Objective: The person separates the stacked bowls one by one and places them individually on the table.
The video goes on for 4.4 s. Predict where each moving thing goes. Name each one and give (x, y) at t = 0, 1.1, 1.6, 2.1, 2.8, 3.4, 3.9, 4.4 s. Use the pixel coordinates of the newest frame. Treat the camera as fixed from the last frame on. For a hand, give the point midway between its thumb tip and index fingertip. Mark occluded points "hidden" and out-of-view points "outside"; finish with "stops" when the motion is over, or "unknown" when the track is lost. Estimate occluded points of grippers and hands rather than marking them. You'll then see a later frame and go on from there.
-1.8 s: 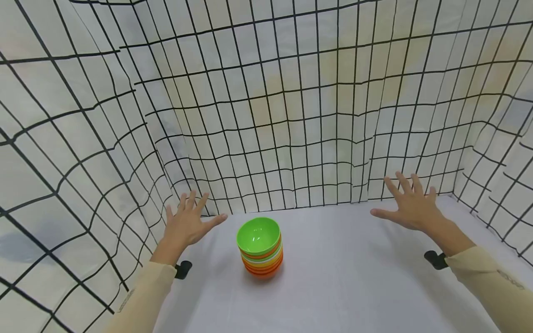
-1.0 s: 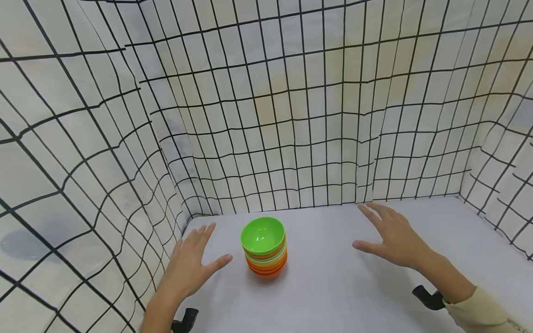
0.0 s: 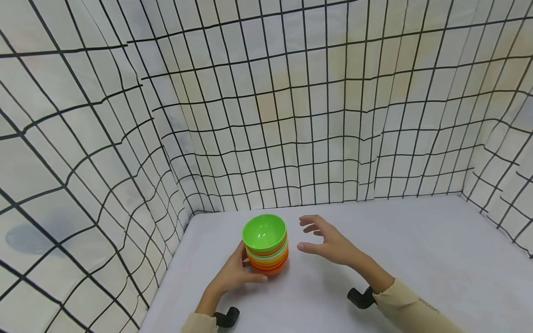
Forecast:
green plastic bowl: (264, 232) (265, 232) (265, 233) (265, 232) (267, 226) (284, 218) (305, 217) (318, 213)
right hand: (287, 231) (260, 229) (259, 229) (258, 229) (260, 224) (278, 216) (298, 216) (311, 213)

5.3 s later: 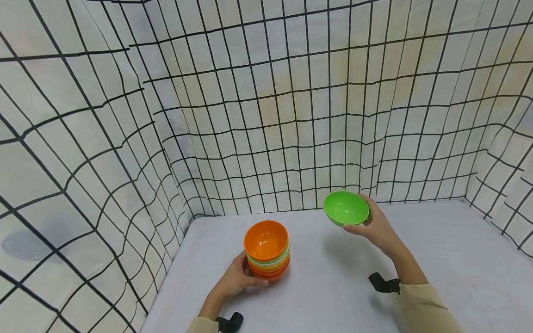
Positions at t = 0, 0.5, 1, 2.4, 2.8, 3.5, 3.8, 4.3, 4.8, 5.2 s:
green plastic bowl: (346, 208) (363, 207) (378, 211) (398, 222) (401, 222) (402, 219) (402, 217) stops
right hand: (339, 209) (355, 208) (369, 211) (390, 223) (392, 223) unknown

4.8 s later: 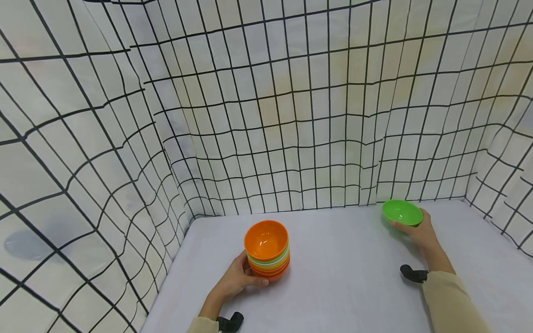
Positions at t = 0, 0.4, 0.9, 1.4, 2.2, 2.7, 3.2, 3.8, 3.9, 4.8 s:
right hand: (395, 215) (394, 214) (398, 216) (405, 216) (360, 195) (307, 211) (277, 233) (264, 239) (263, 239) (258, 238)

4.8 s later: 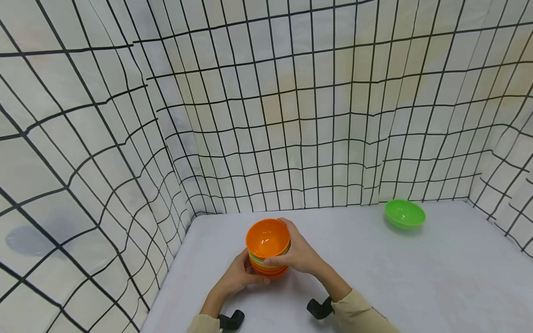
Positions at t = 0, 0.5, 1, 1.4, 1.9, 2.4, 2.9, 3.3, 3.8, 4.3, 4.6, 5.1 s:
orange plastic bowl: (268, 239) (268, 239) (268, 237) (270, 235) (272, 233) (279, 225) (297, 213) (313, 207) (329, 205) (344, 204) (350, 206) (356, 213)
right hand: (260, 237) (260, 237) (259, 236) (261, 234) (263, 231) (271, 224) (289, 213) (304, 208) (319, 205) (334, 204) (340, 207) (346, 212)

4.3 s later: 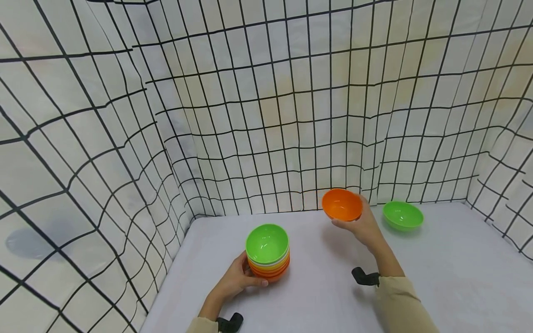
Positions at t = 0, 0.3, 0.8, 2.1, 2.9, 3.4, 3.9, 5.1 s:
orange plastic bowl: (342, 205) (348, 208) (354, 215) (359, 219) stops
right hand: (332, 206) (338, 208) (344, 213) (347, 219) (351, 219) (351, 219) (352, 219) (341, 200)

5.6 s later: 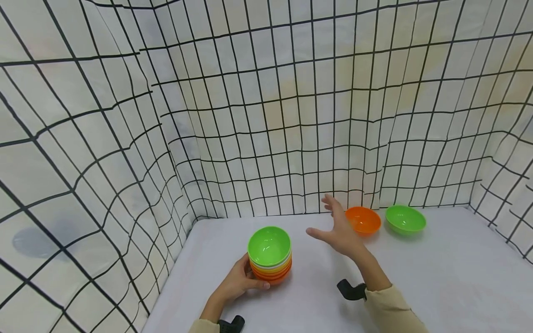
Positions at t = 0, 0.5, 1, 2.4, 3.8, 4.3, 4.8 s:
green plastic bowl: (270, 247) (270, 247) (270, 247) (270, 246) (279, 232) (289, 223) (300, 217)
right hand: (305, 211) (275, 234) (268, 243) (263, 245) (273, 231) (282, 223) (294, 218)

